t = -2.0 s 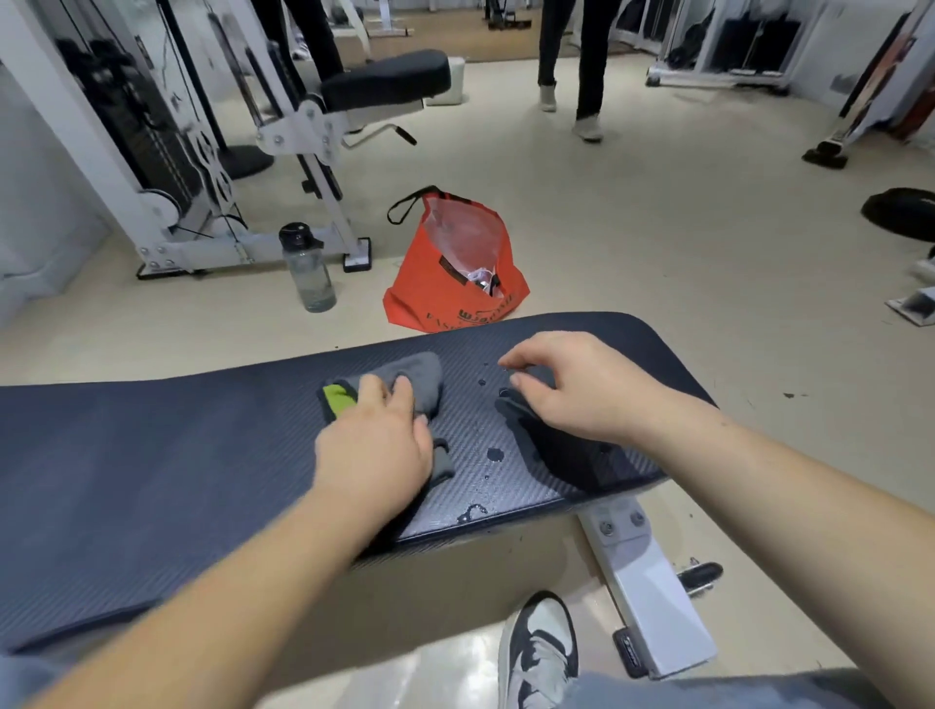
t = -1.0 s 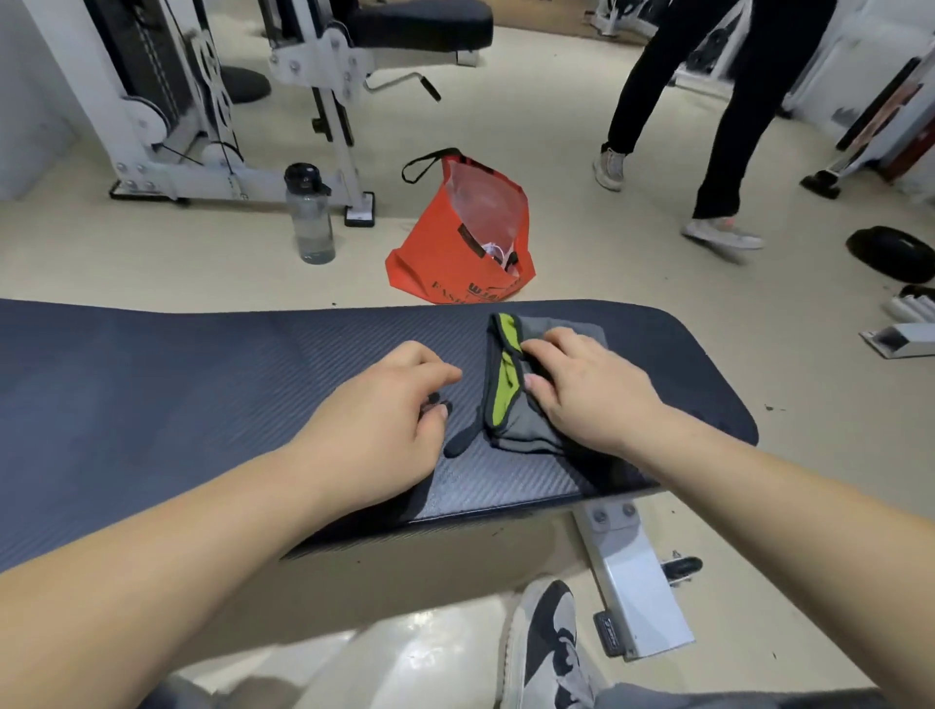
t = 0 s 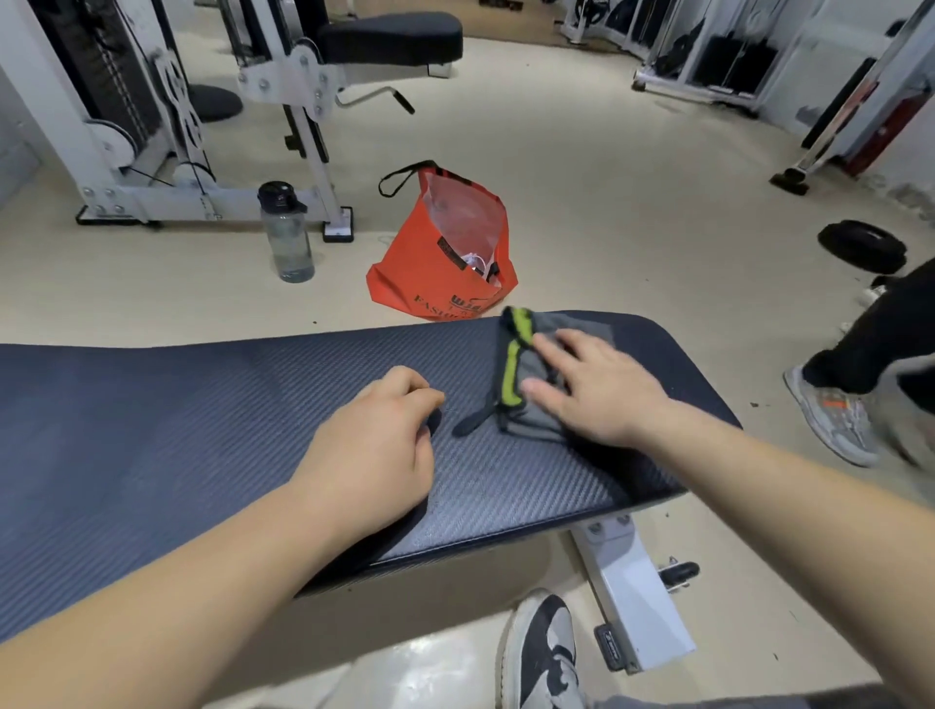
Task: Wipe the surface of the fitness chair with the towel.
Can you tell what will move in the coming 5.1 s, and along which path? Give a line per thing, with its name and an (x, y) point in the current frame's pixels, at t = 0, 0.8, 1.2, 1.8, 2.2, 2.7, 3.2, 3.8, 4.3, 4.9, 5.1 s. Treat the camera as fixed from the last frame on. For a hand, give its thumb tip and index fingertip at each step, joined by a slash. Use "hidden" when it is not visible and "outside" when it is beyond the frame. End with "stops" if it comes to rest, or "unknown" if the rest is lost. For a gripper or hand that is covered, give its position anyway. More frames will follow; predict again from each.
gray and green towel: (555, 374) (549, 433) (681, 406) (685, 400) (575, 391) (616, 329) (470, 367) (442, 409) (468, 373) (680, 397) (670, 435)
left hand: (423, 424)/(445, 400) (477, 436)/(501, 406) (477, 436)/(501, 403) (493, 447)/(495, 435) (486, 431)/(490, 417) (436, 400)/(440, 398) (384, 375)/(399, 364) (390, 394)/(412, 374) (516, 421)/(493, 368) (715, 444)/(717, 411) (686, 492)/(696, 467)
right hand: (526, 382)/(538, 337) (520, 462)/(519, 393) (659, 415)/(684, 380) (683, 402)/(694, 380) (553, 414)/(558, 369) (567, 330)/(591, 311) (465, 391)/(455, 349) (430, 473)/(407, 405) (650, 355)/(651, 353) (746, 308)/(739, 355) (687, 312)/(707, 367)

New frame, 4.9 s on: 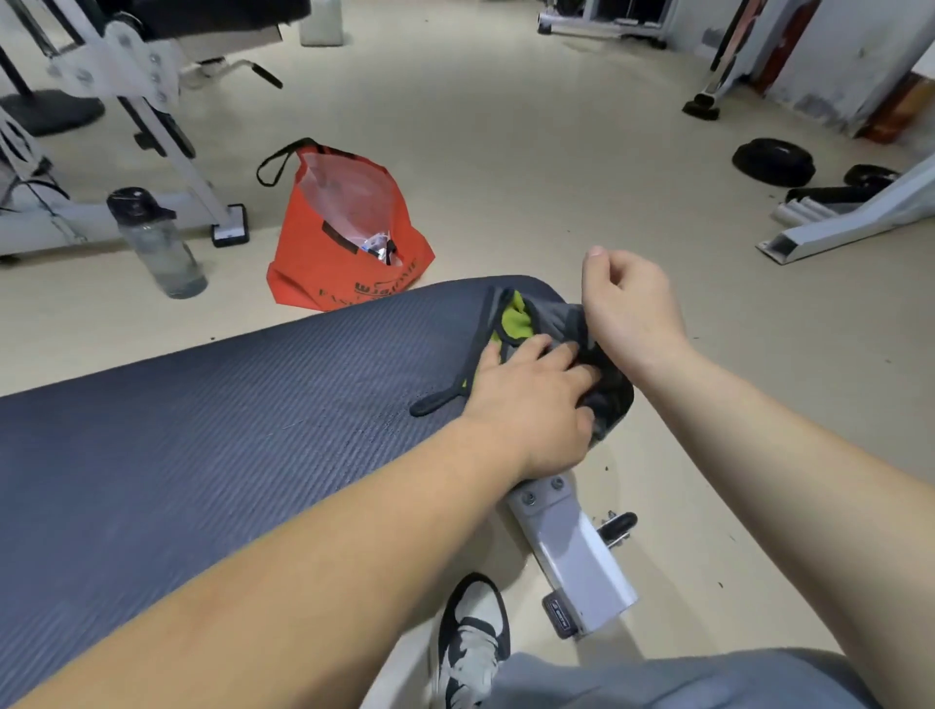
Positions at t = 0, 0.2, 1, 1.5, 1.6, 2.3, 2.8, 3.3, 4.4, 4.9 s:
gray and green towel: (552, 358) (535, 406) (283, 527) (371, 445) (371, 437) (454, 363) (538, 363) (564, 343) (457, 327) (325, 427)
left hand: (589, 404)/(595, 366) (554, 467)/(568, 435) (258, 532)/(263, 517) (217, 434)/(204, 396) (220, 433)/(214, 387) (245, 419)/(249, 377) (256, 429)/(264, 389) (238, 431)/(248, 396) (193, 415)/(207, 387) (158, 438)/(176, 407)
right hand: (600, 248)/(602, 302) (533, 264)/(560, 324) (375, 514)/(290, 469) (382, 369)/(417, 347) (363, 417)/(380, 358) (402, 403)/(424, 348) (489, 384)/(513, 337) (526, 358)/(571, 321) (410, 330)/(439, 322) (283, 448)/(309, 388)

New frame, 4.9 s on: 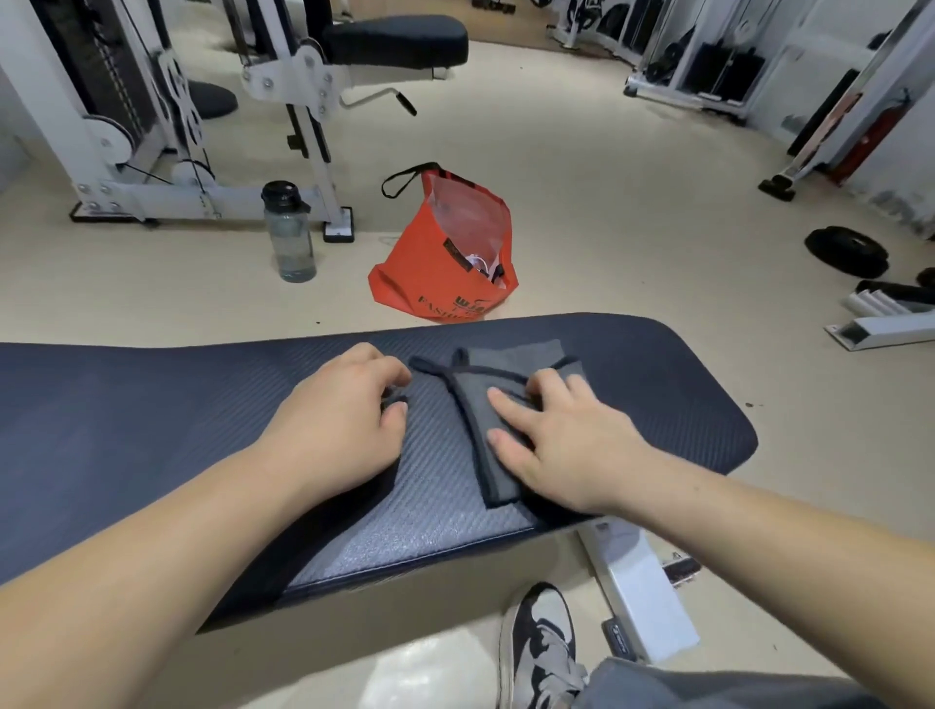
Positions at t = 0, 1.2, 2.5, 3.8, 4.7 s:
gray and green towel: (519, 417) (368, 369) (142, 452) outside outside
left hand: (403, 399)/(410, 377) (418, 398)/(415, 370) (231, 426)/(193, 402) (82, 546)/(62, 505) (72, 410)/(84, 380)
right hand: (494, 427)/(497, 383) (471, 322)/(445, 303) (286, 332)/(306, 347) (144, 420)/(152, 418) (86, 335)/(93, 327)

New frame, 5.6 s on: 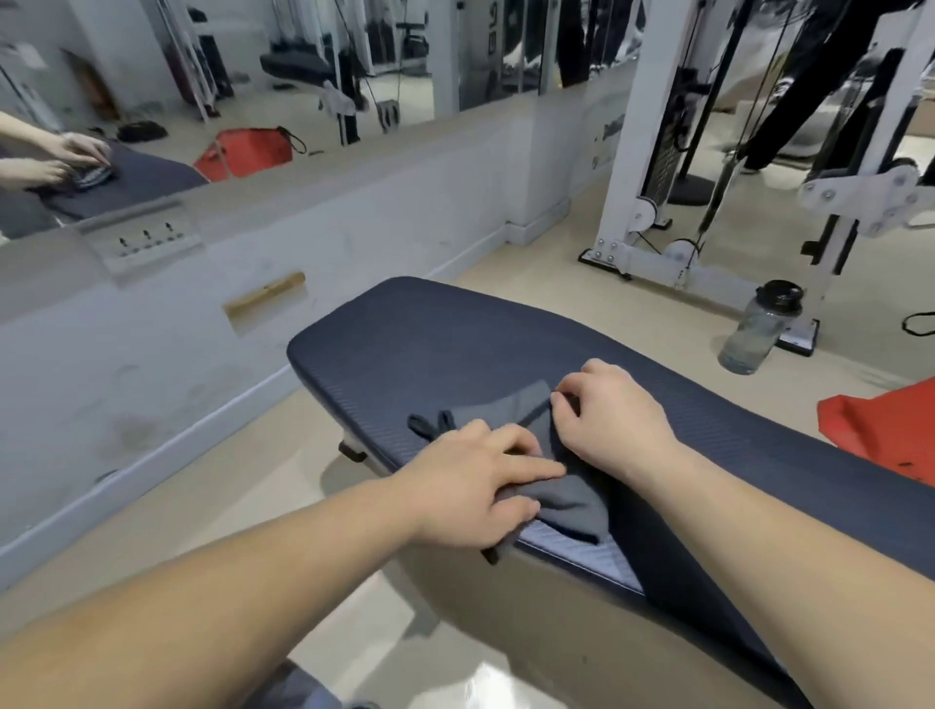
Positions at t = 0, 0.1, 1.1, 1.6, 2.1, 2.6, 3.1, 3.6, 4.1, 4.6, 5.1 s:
gray and green towel: (519, 460) (470, 426) (389, 394) (375, 307) (500, 378) (592, 346) (529, 313) (387, 286) (312, 340) (369, 420) (509, 537)
left hand: (538, 496)/(565, 462) (475, 455)/(499, 424) (298, 383)/(312, 363) (295, 369)/(303, 337) (360, 363)/(379, 337) (421, 363)/(439, 342) (346, 356)/(354, 335) (287, 363)/(294, 343) (229, 376)/(233, 345) (302, 442)/(328, 438) (512, 506)/(487, 534)
right hand: (557, 391)/(554, 398) (549, 388)/(546, 398) (356, 420)/(380, 375) (348, 314)/(374, 293) (470, 392)/(490, 357) (570, 350)/(603, 331) (520, 295)/(547, 314) (353, 280)/(375, 283) (266, 369)/(281, 361) (366, 503)/(387, 483) (580, 655)/(566, 630)

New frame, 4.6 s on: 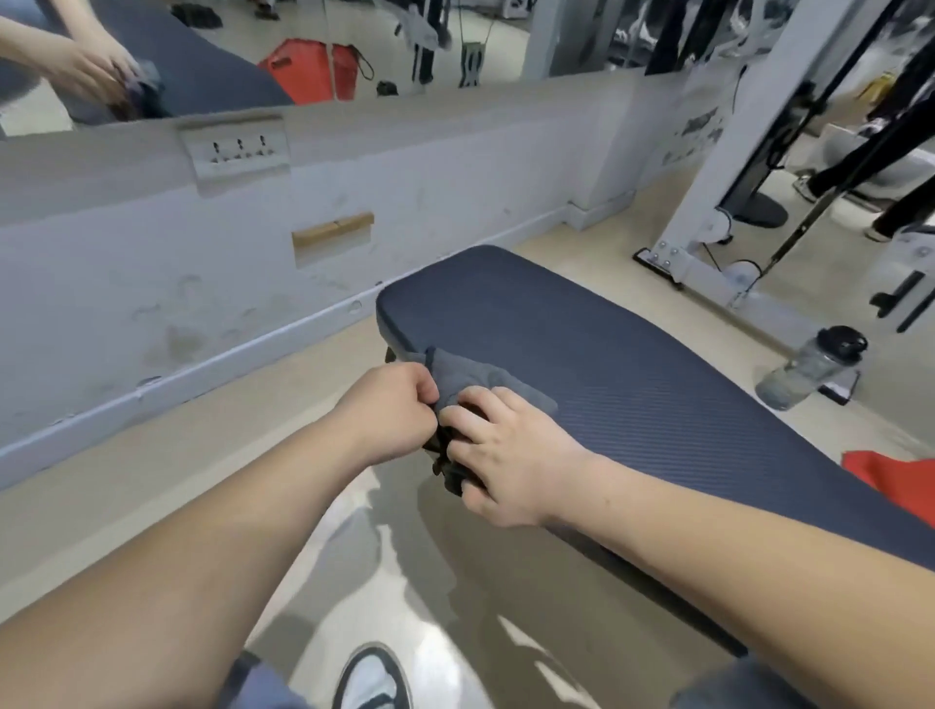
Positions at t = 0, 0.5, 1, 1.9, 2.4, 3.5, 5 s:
gray and green towel: (475, 398) (616, 547) (690, 598) outside outside outside (576, 256)
left hand: (410, 407)/(430, 406) (619, 516)/(569, 531) (681, 589)/(627, 600) outside outside outside (566, 332)/(582, 321)
right hand: (465, 480)/(478, 462) (704, 683)/(677, 652) outside outside outside outside (590, 243)/(589, 253)

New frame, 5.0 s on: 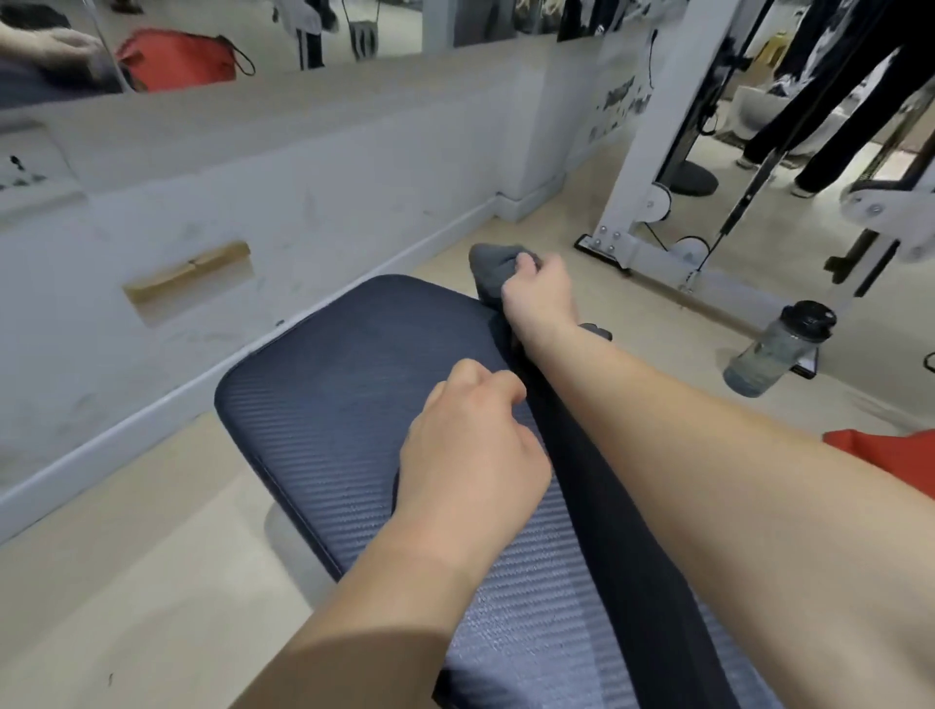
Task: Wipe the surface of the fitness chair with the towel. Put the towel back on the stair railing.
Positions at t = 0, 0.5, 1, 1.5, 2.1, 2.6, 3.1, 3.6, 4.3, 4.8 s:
gray and green towel: (507, 278) (777, 530) outside outside outside outside hidden outside hidden hidden
left hand: (502, 417)/(525, 392) (731, 527)/(682, 498) outside outside/(877, 633) outside outside unknown
right hand: (522, 259)/(524, 270) (847, 462)/(740, 464) outside outside outside outside unknown

